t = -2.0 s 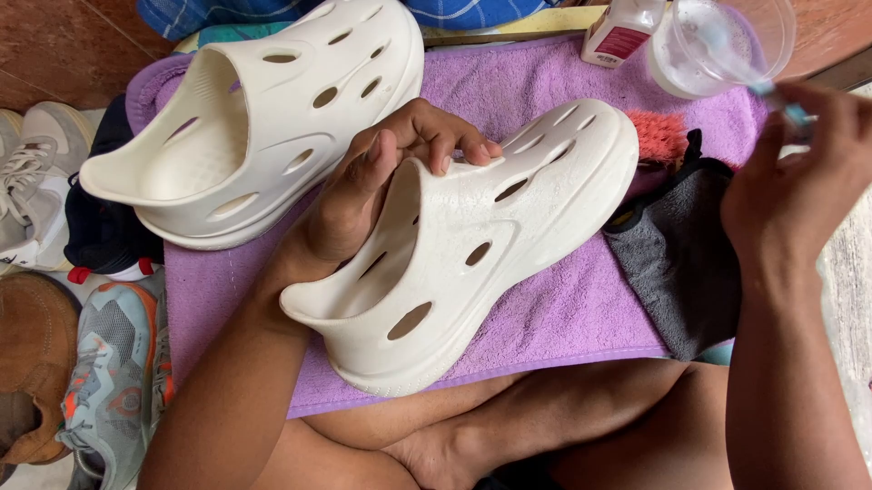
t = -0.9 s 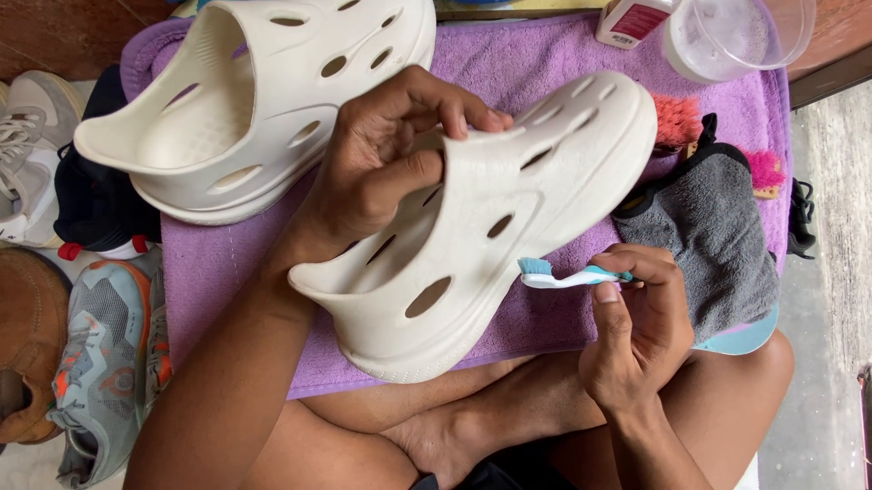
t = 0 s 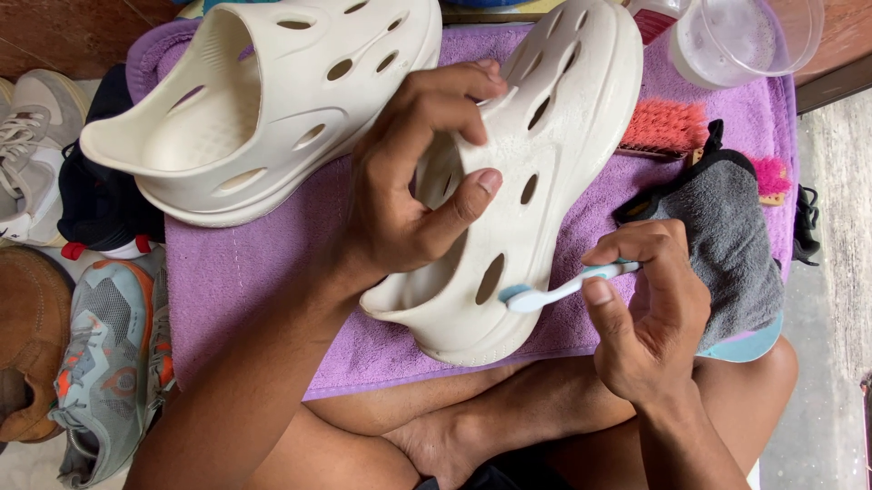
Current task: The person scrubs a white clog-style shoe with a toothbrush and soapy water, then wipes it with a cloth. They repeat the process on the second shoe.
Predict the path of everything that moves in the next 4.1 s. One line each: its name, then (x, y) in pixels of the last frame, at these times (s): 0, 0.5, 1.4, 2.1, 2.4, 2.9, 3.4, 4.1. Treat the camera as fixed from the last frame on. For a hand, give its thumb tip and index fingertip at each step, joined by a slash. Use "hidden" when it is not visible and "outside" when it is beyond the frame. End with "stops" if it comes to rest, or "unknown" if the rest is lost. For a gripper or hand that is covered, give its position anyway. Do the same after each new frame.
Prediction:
white clog shoe: (518, 188) (531, 188) (527, 186) (530, 180) stops
white and teal toothbrush: (575, 284) (593, 246) (579, 293) (606, 251) (602, 247) (589, 246) (595, 236) (591, 249)
left hand: (486, 171)/(481, 143) (468, 205)/(499, 209) (457, 205)/(488, 202) (458, 206)/(487, 197) (457, 203)/(483, 194) (457, 202)/(483, 194) (471, 215)/(483, 192) (471, 217)/(479, 183)
right hand: (599, 277)/(594, 264) (547, 264)/(601, 240) (519, 330)/(573, 285) (572, 254)/(611, 242) (577, 248)/(609, 234) (583, 251)/(598, 232) (605, 238)/(607, 221) (597, 253)/(599, 234)

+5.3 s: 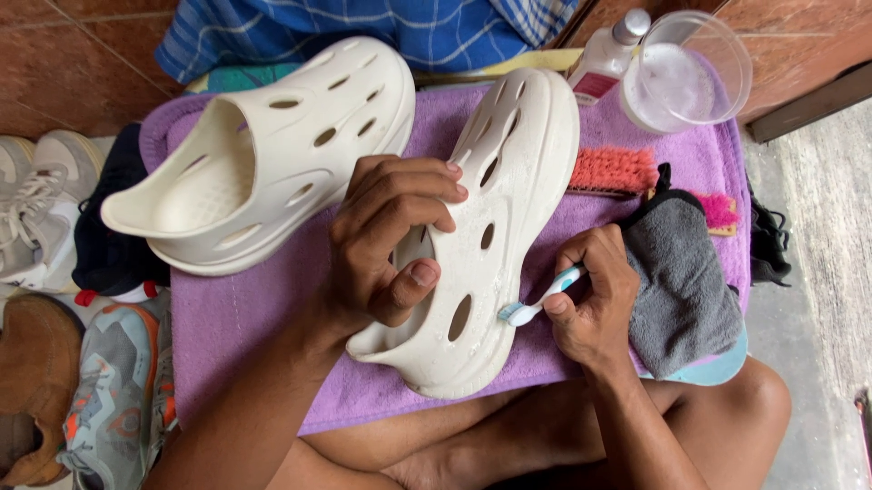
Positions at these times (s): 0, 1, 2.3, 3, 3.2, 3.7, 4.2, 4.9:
white clog shoe: (481, 233) (478, 234) (467, 238) (473, 242) (475, 243) (465, 237) (458, 237) (458, 240)
white and teal toothbrush: (550, 290) (554, 286) (563, 256) (565, 259) (565, 262) (564, 267) (565, 270) (563, 276)
left hand: (425, 265)/(447, 232) (407, 239)/(436, 220) (419, 225)/(420, 218) (436, 227)/(421, 218) (437, 211)/(431, 211) (418, 170)/(423, 192) (407, 178)/(420, 193) (403, 199)/(420, 207)
right hand: (556, 304)/(564, 283) (559, 300)/(565, 275) (553, 255)/(571, 250) (569, 260)/(576, 252) (567, 267)/(573, 253) (563, 273)/(570, 259) (567, 275)/(572, 263) (567, 281)/(571, 267)

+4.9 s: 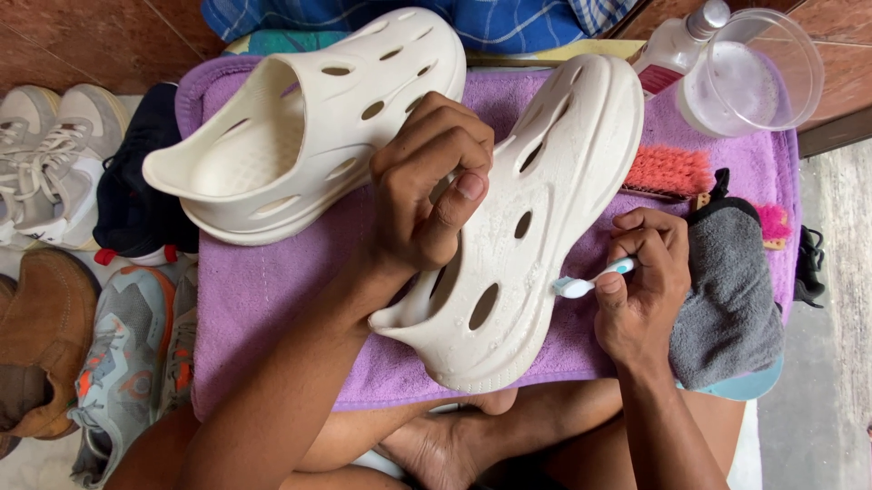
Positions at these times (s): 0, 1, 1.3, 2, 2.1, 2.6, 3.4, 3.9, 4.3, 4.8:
white clog shoe: (520, 226) (522, 219) (524, 220) (523, 224) (521, 221) (520, 219) (521, 218) (511, 221) (481, 260) (488, 263)
white and teal toothbrush: (605, 275) (616, 182) (598, 131) (579, 167) (612, 145) (652, 165) (653, 214) (650, 217) (666, 224) (676, 217)
left hand: (473, 176)/(477, 188) (448, 172)/(464, 139) (443, 176)/(457, 131) (442, 180)/(454, 130) (440, 177)/(458, 129) (438, 172)/(488, 184) (500, 174)/(496, 167) (489, 204)/(488, 139) (466, 232)/(486, 170) (477, 249)/(493, 215)
right hand: (614, 279)/(611, 266) (553, 199)/(624, 156) (525, 167)/(605, 107) (516, 215)/(555, 160) (541, 166)/(621, 115) (590, 168)/(663, 137) (633, 229)/(657, 194) (631, 233)/(654, 202) (665, 239)/(665, 212) (649, 219)/(676, 197)

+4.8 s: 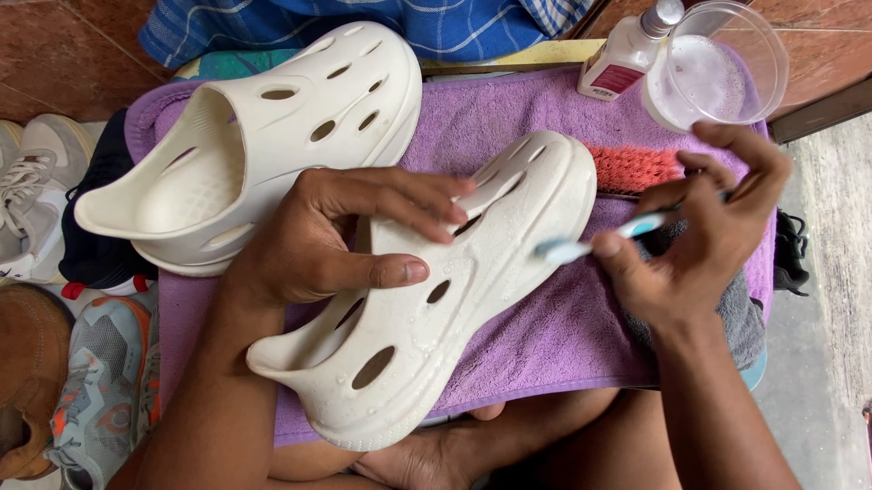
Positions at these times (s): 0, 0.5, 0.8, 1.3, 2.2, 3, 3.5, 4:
white and teal toothbrush: (638, 226) (642, 219) (619, 261) (626, 252) (658, 146) (676, 148) (653, 176) (660, 183)
left hand: (429, 276)/(443, 239) (425, 284)/(426, 259) (416, 267)/(409, 256) (429, 298)/(418, 267) (370, 214)/(431, 277) (361, 211)/(428, 274) stops
right hand: (609, 231)/(639, 203) (590, 225)/(648, 199) (563, 274)/(632, 229) (581, 267)/(629, 234) (598, 142)/(665, 128) (629, 134)/(681, 142) (621, 182)/(645, 169) (629, 192)/(648, 181)

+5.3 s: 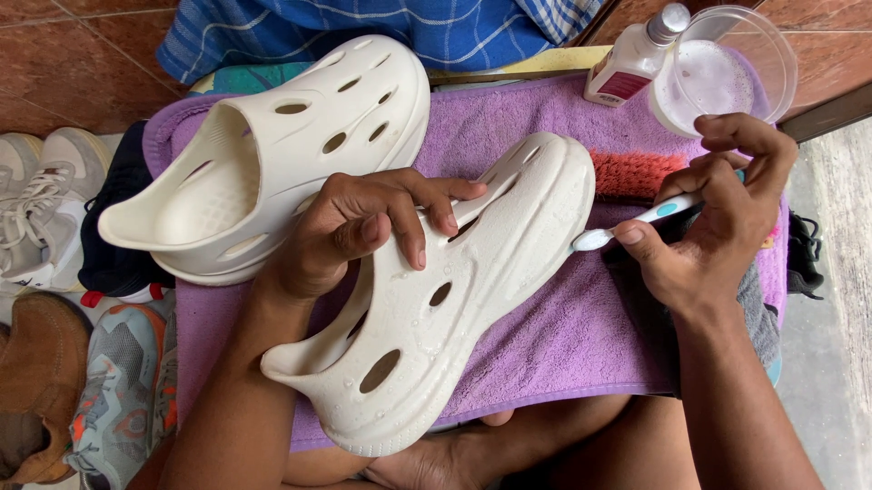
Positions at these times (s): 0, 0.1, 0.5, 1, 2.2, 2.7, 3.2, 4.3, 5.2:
white clog shoe: (441, 291) (441, 292) (442, 292) (442, 290) (447, 294) (442, 298) (433, 308) (440, 311) (434, 307)
white and teal toothbrush: (664, 210) (641, 234) (645, 220) (656, 207) (609, 239) (607, 207) (526, 234) (605, 289) (521, 335)
left hand: (383, 224)/(417, 263) (383, 222)/(417, 264) (382, 221)/(417, 264) (378, 215)/(417, 263) (383, 220)/(422, 269) (368, 216)/(461, 243) (339, 204)/(433, 255) (422, 245)/(427, 237) (393, 249)/(424, 232)
right hand: (627, 230)/(663, 194) (605, 264)/(643, 212) (604, 257)/(637, 203) (605, 240)/(652, 182) (548, 289)/(611, 227) (531, 238)/(609, 184) (457, 288)/(524, 211) (542, 295)/(624, 268) (448, 358)/(525, 293)

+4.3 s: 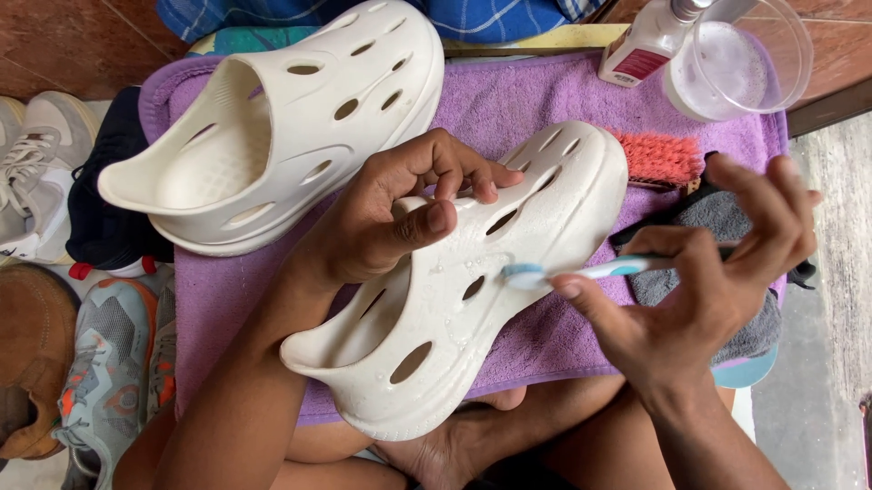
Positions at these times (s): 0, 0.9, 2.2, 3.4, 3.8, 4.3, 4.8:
white and teal toothbrush: (623, 267) (537, 311) (604, 270) (567, 259) (556, 285) (519, 349) (715, 129)
left hand: (450, 210)/(447, 207) (422, 212)/(443, 202) (392, 231)/(430, 204) (391, 246)/(431, 205) (387, 239)/(430, 208) stops
right hand: (559, 271)/(641, 247) (462, 332)/(541, 269) (553, 285)/(602, 256) (502, 310)/(566, 227) (501, 335)/(553, 255) (460, 408)/(510, 328) (642, 123)/(720, 115)

